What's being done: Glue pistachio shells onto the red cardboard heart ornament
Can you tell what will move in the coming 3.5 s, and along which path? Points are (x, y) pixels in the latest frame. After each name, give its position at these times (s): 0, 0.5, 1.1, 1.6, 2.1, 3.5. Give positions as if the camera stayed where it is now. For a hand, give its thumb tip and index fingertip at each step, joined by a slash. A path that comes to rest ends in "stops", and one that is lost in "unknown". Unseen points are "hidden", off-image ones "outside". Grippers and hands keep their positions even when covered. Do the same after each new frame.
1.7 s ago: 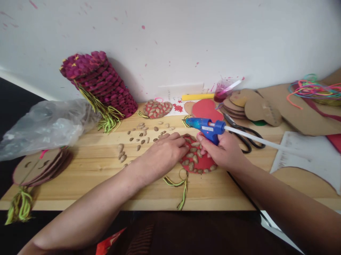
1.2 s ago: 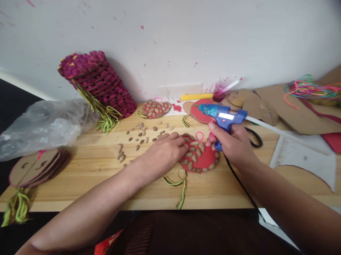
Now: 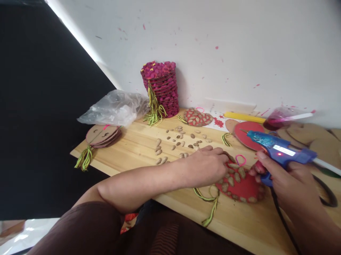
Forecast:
blue hot glue gun: (280, 151) (280, 151) (279, 151) (279, 151) (283, 151) (266, 150)
right hand: (254, 152)/(258, 162) (254, 152)/(259, 164) (252, 153)/(257, 164) (251, 153)/(259, 163) (254, 151)/(260, 159) (253, 155)/(254, 156)

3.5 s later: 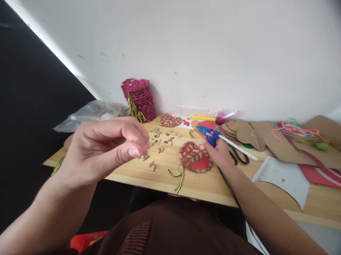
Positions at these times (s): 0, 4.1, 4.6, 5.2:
blue hot glue gun: (210, 135) (197, 160) (212, 150) (229, 146)
left hand: (146, 149)/(145, 156) (143, 108)/(146, 115) (153, 124)/(155, 127) (154, 139)/(155, 139)
right hand: (204, 140)/(206, 141) (204, 165)/(204, 156) (213, 158)/(214, 148) (222, 150)/(219, 152)

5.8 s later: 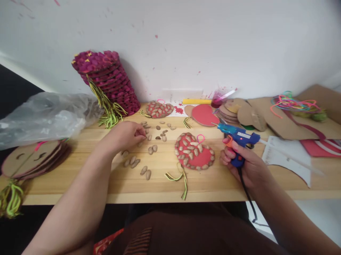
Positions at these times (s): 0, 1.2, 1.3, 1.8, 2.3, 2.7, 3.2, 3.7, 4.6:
blue hot glue gun: (240, 137) (243, 142) (243, 142) (257, 160) (239, 166) (238, 165) (235, 165) stops
tan pistachio shell: (147, 133) (164, 132) (165, 133) (194, 137) (189, 142) stops
left hand: (142, 138)/(143, 138) (165, 137)/(162, 136) (166, 137)/(164, 137) (195, 139)/(189, 142) (190, 143)/(187, 142) (190, 144)/(188, 143) stops
right hand: (230, 142)/(226, 142) (236, 143)/(227, 148) (237, 145)/(227, 150) (247, 167)/(232, 170) (227, 173)/(219, 179) (227, 172)/(217, 178) (223, 173)/(216, 180) (223, 173)/(220, 184) (222, 171)/(222, 187)

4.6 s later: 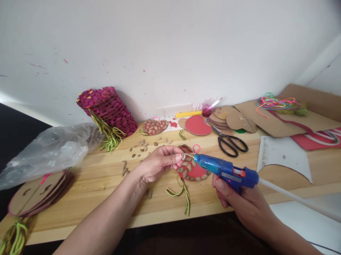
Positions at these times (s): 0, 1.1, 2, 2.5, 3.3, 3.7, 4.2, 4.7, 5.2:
blue hot glue gun: (226, 171) (225, 174) (222, 173) (233, 152) (226, 157) (225, 158) stops
tan pistachio shell: (183, 156) (183, 153) (183, 154) (192, 169) hidden hidden hidden hidden hidden
left hand: (184, 157)/(183, 157) (183, 154)/(181, 155) (183, 154)/(181, 155) (190, 168)/(190, 170) (192, 171)/(192, 175) (194, 172)/(193, 175) (189, 167)/(193, 172) (191, 169)/(195, 173) (191, 169)/(195, 173)
right hand: (215, 179)/(221, 195) (213, 184)/(221, 201) (212, 184)/(215, 194) (224, 154)/(217, 162) (218, 160)/(212, 169) (216, 163)/(210, 172) stops

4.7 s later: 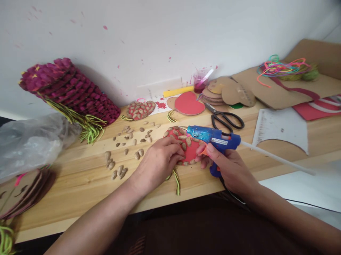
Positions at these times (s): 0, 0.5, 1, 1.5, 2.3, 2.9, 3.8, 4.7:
blue hot glue gun: (215, 139) (214, 138) (214, 139) (216, 138) (216, 140) (216, 140) (218, 126) (204, 98)
left hand: (180, 154)/(184, 158) (180, 153)/(185, 157) (178, 151)/(184, 155) (179, 159)/(191, 160) (183, 163)/(181, 164) (182, 164)/(179, 164) (139, 127)/(144, 124) (132, 124)/(136, 122)
right hand: (205, 145)/(200, 154) (204, 146)/(199, 154) (204, 145)/(199, 153) (204, 145)/(199, 153) (202, 147)/(200, 152) (203, 147)/(201, 152) (209, 127)/(205, 138) (199, 99)/(195, 113)

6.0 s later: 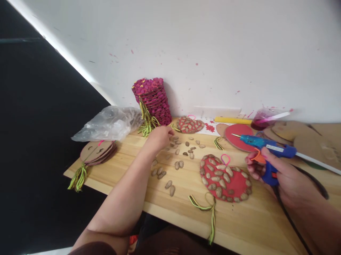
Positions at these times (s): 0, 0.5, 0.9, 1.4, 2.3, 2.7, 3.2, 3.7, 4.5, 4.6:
tan pistachio shell: hidden hidden hidden hidden (162, 176) (163, 178) (170, 177) (239, 175) hidden hidden
left hand: (169, 136)/(172, 135) (171, 138)/(174, 137) (173, 138)/(176, 138) (178, 125)/(176, 131) (156, 175)/(159, 177) (160, 176)/(160, 178) (168, 176)/(166, 175) (231, 180)/(231, 182) (245, 177)/(246, 177) (242, 175)/(247, 177)
right hand: (259, 151)/(253, 156) (258, 150)/(252, 158) (258, 151)/(253, 157) (260, 149)/(254, 156) (259, 152)/(253, 159) (264, 149)/(255, 158) (268, 149)/(255, 159) (262, 146)/(254, 158) stops

